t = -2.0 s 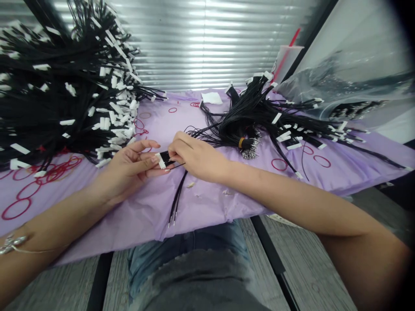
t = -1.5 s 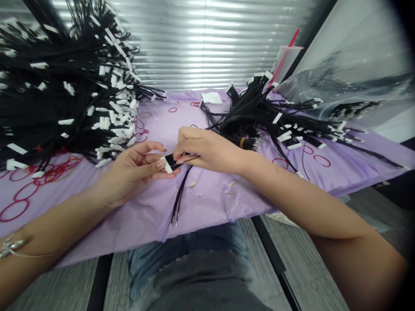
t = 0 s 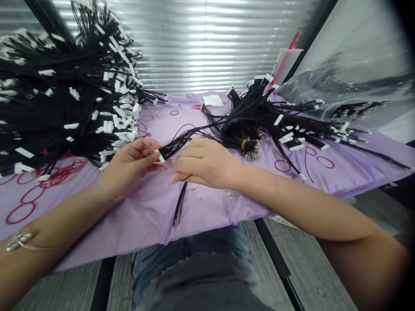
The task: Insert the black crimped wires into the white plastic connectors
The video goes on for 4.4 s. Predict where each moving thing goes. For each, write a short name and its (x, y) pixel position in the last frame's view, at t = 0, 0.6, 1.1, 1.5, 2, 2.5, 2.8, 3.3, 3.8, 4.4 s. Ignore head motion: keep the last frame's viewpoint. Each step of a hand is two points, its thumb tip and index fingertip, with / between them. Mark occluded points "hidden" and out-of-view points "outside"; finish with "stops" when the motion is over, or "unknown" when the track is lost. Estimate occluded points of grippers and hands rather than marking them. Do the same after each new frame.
black wire harness with white connector: (169, 150) (169, 152) (168, 151) (171, 154) (172, 156) (171, 157) (171, 156) (170, 157) (169, 159) (164, 137)
left hand: (163, 155)/(160, 150) (166, 155)/(164, 153) (163, 154)/(161, 151) (165, 158)/(164, 154) (165, 161)/(166, 157) (167, 160)/(166, 157) (165, 160)/(165, 156) (165, 162)/(167, 153) (166, 161)/(167, 151) (146, 141)/(144, 137)
right hand: (168, 180)/(180, 171) (173, 158)/(178, 160) (178, 179)/(177, 174) (178, 159)/(178, 161) (183, 159)/(181, 160) (177, 156)/(178, 156) (176, 157)/(177, 157) (175, 164)/(174, 164) (173, 167)/(171, 167) (182, 146)/(173, 123)

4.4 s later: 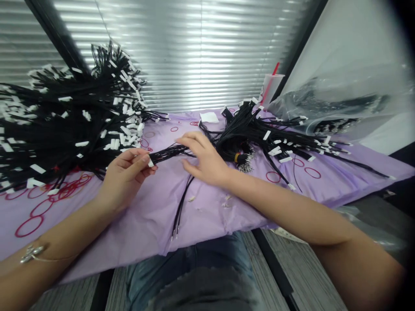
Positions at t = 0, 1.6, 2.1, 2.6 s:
left hand: (151, 158)/(149, 154) (181, 224)/(198, 203) unknown
right hand: (182, 161)/(174, 142) (252, 109)/(257, 97) (252, 115)/(254, 111) (279, 99)/(274, 78)

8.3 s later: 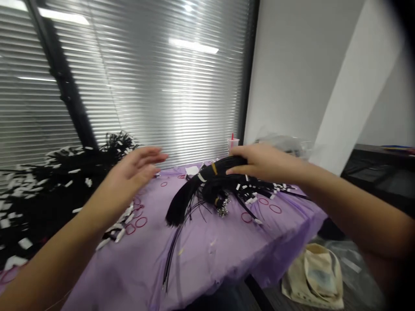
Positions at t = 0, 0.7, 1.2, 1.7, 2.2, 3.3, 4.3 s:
thick bundle of black crimped wires: (219, 168) (168, 172) (206, 122) (193, 120) (196, 117) (159, 149) (139, 161)
single black wire: hidden (69, 149) (108, 165) (146, 192) (166, 213) (177, 236) (177, 236)
white rubber band: (201, 177) (145, 190) (193, 122) (182, 119) (184, 115) (141, 155) hidden
yellow rubber band: (214, 168) (159, 177) (209, 122) (196, 120) (199, 117) (157, 148) (145, 158)
left hand: (152, 165)/(159, 153) (107, 146)/(106, 164) (83, 145)/(110, 151) (142, 158)/(148, 169) (178, 187)/(179, 181) unknown
right hand: (225, 171)/(232, 167) (170, 180)/(180, 173) (214, 133)/(219, 136) (203, 130)/(206, 131) (204, 127)/(208, 128) (172, 152)/(176, 149) (177, 142)/(176, 141)

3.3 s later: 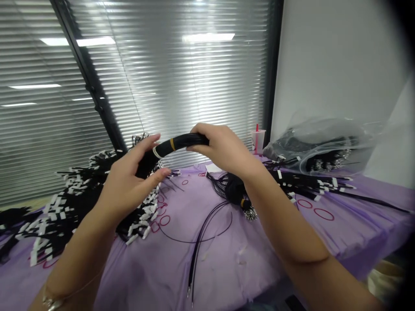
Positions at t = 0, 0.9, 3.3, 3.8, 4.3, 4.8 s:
thick bundle of black crimped wires: (174, 144) (155, 159) hidden hidden (182, 308) (187, 256)
white rubber band: (156, 153) hidden hidden hidden outside (184, 262)
yellow rubber band: (172, 144) (160, 155) hidden hidden (240, 298) (225, 236)
right hand: (189, 147)/(193, 144) (192, 133)/(191, 133) unknown

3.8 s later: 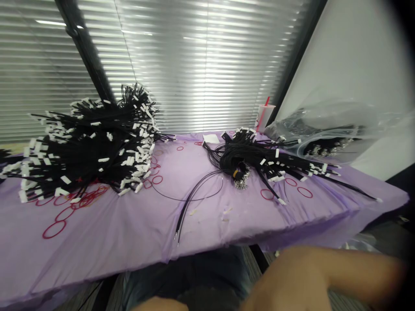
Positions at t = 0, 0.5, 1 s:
thick bundle of black crimped wires: hidden (170, 249) (178, 210)
white rubber band: hidden (154, 257) (174, 215)
yellow rubber band: hidden (223, 246) (217, 198)

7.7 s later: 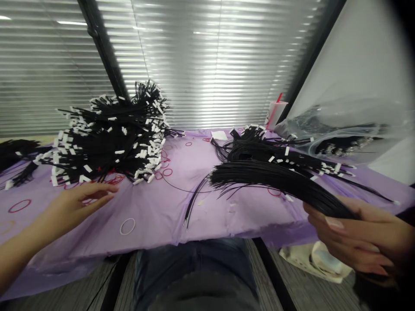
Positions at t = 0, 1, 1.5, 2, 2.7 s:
thick bundle of black crimped wires: (289, 181) (319, 152) (276, 176) (211, 183) (218, 184)
few loose black crimped wires: (196, 192) (196, 192) (200, 181) (204, 170) (203, 174)
left hand: (115, 193)/(118, 189) (202, 192)/(202, 177) unknown
right hand: (322, 213)/(315, 228) (342, 185)/(343, 188) (311, 225)/(310, 213) (224, 195)/(226, 191) (238, 191)/(232, 179)

